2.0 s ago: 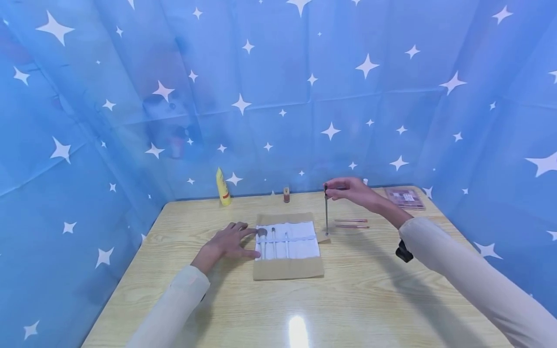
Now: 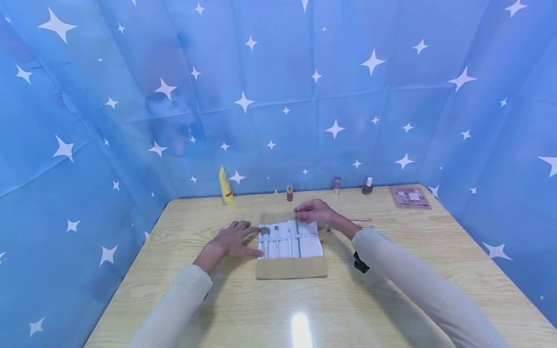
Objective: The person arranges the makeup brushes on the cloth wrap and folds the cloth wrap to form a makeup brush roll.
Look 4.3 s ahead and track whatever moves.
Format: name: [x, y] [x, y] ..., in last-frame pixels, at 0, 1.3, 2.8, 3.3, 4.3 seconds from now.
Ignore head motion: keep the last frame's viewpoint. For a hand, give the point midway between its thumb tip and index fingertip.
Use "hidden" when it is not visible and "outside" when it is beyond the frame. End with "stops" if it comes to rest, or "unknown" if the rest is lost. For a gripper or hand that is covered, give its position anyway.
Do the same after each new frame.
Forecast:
right hand: [303, 213] [310, 230] [370, 219] [376, 227] [378, 221]

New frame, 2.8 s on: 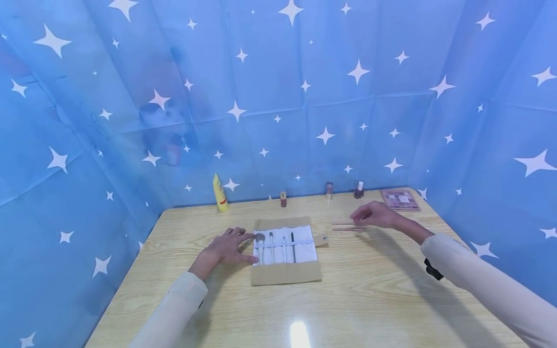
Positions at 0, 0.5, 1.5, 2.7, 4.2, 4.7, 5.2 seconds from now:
pink makeup brush: [348, 229] [348, 228] [350, 229] [328, 210] [298, 226] [300, 235] [301, 246]
right hand: [361, 221] [367, 229] [368, 223] [338, 200] [304, 213] [306, 221] [308, 234]

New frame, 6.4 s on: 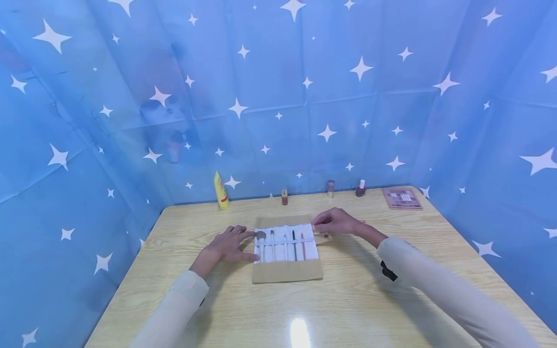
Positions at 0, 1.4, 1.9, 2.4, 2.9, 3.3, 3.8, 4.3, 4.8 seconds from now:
pale peach makeup brush: [351, 221] [351, 221] [351, 221] [350, 223] [349, 222] [352, 219] [339, 212] [326, 217] [312, 218]
right hand: [322, 226] [361, 211] [367, 220] [366, 225] [367, 217] [365, 207] [352, 205] [334, 201] [318, 205]

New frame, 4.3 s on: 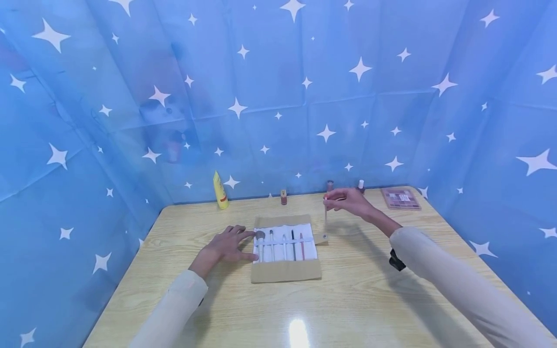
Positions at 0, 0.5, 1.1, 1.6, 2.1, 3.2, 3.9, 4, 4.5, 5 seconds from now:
pale peach makeup brush: [326, 217] [312, 217] [306, 223] [306, 234] [307, 245] [310, 247] [314, 242] stops
right hand: [333, 201] [318, 205] [311, 212] [312, 224] [315, 230] [318, 231] [311, 257] [312, 261] [327, 255] [331, 251]

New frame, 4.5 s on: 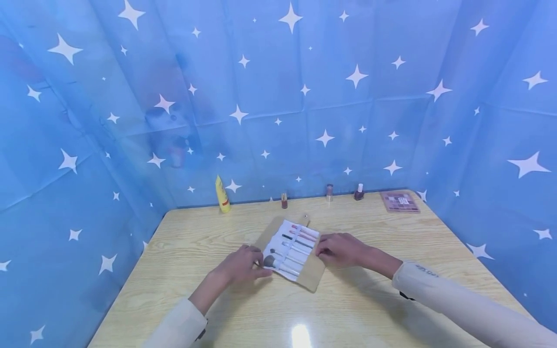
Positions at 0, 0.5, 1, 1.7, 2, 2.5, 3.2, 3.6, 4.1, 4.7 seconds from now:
left hand: [273, 273] [277, 283] [277, 276] [274, 259] [275, 260] [282, 274] [279, 252] [279, 253] [287, 241] [295, 240]
right hand: [326, 256] [330, 252] [329, 274] [328, 252] [326, 252] [324, 264] [320, 247] [308, 245] [303, 252] [303, 250]

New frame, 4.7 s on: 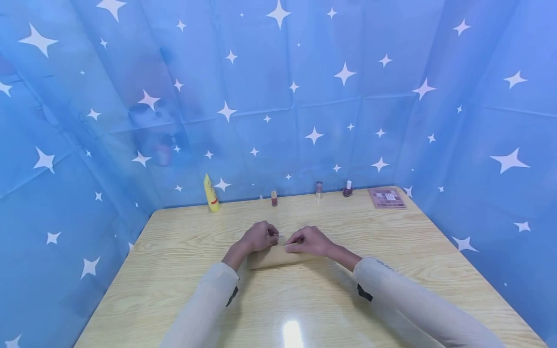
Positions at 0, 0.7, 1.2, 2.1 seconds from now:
left hand: [285, 238] [288, 240] [289, 246] [292, 249]

